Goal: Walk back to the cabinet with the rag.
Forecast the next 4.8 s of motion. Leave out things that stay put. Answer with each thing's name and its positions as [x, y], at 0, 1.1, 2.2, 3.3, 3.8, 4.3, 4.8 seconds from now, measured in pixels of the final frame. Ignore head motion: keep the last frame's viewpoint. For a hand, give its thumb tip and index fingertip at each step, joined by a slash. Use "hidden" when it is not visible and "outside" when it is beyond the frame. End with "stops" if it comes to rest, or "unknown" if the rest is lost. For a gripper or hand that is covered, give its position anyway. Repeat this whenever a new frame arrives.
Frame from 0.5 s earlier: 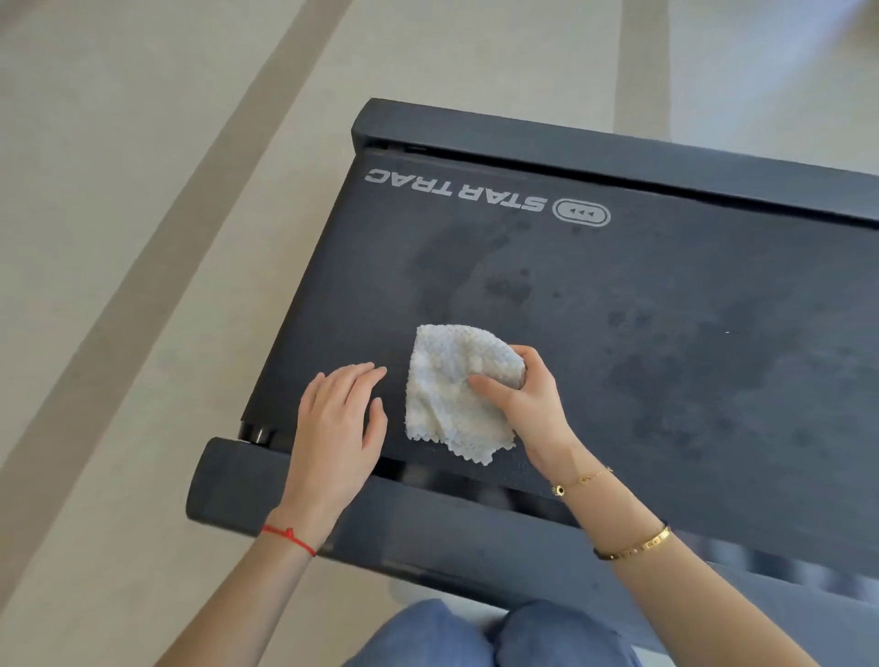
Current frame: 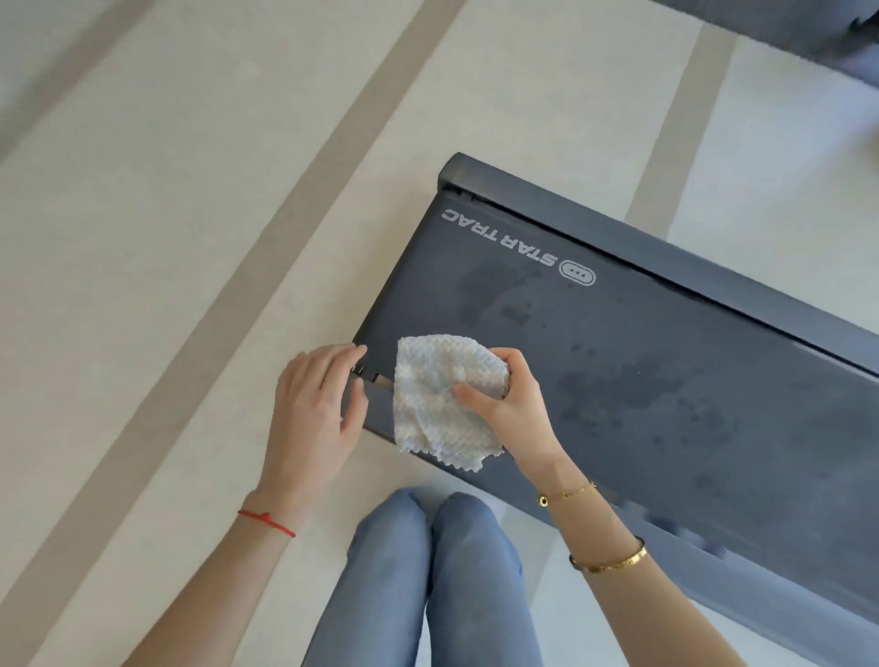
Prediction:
gray and white patterned rag: [444, 399] outside hidden hidden hidden hidden hidden

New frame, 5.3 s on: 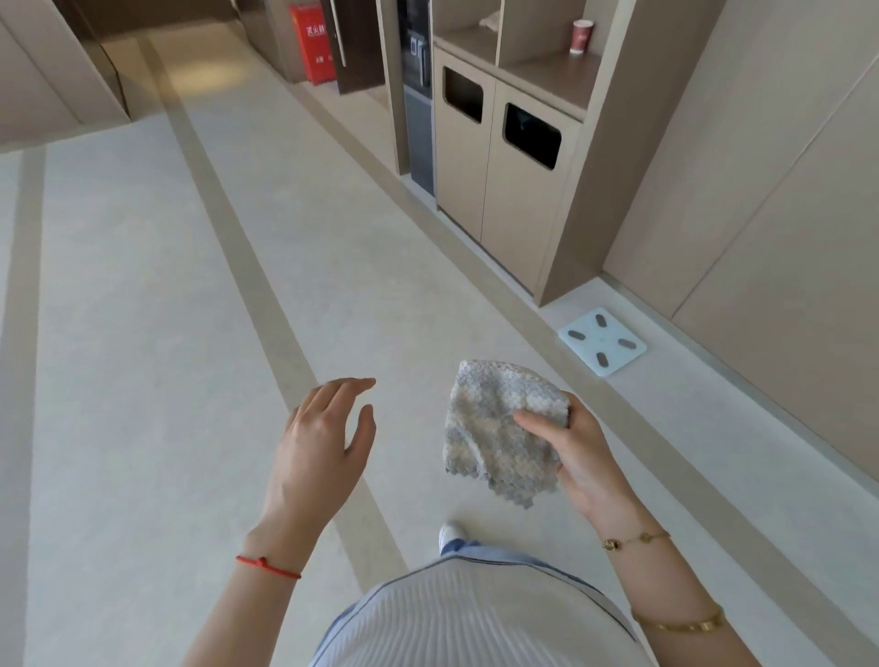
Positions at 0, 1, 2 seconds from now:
gray and white patterned rag: [503, 428] [504, 120] [560, 72]
left hand: [361, 412]/[369, 387] [442, 94]/[446, 88] [524, 55]/[531, 52]
right hand: [513, 415]/[522, 392] [511, 108]/[521, 110] [563, 60]/[578, 70]

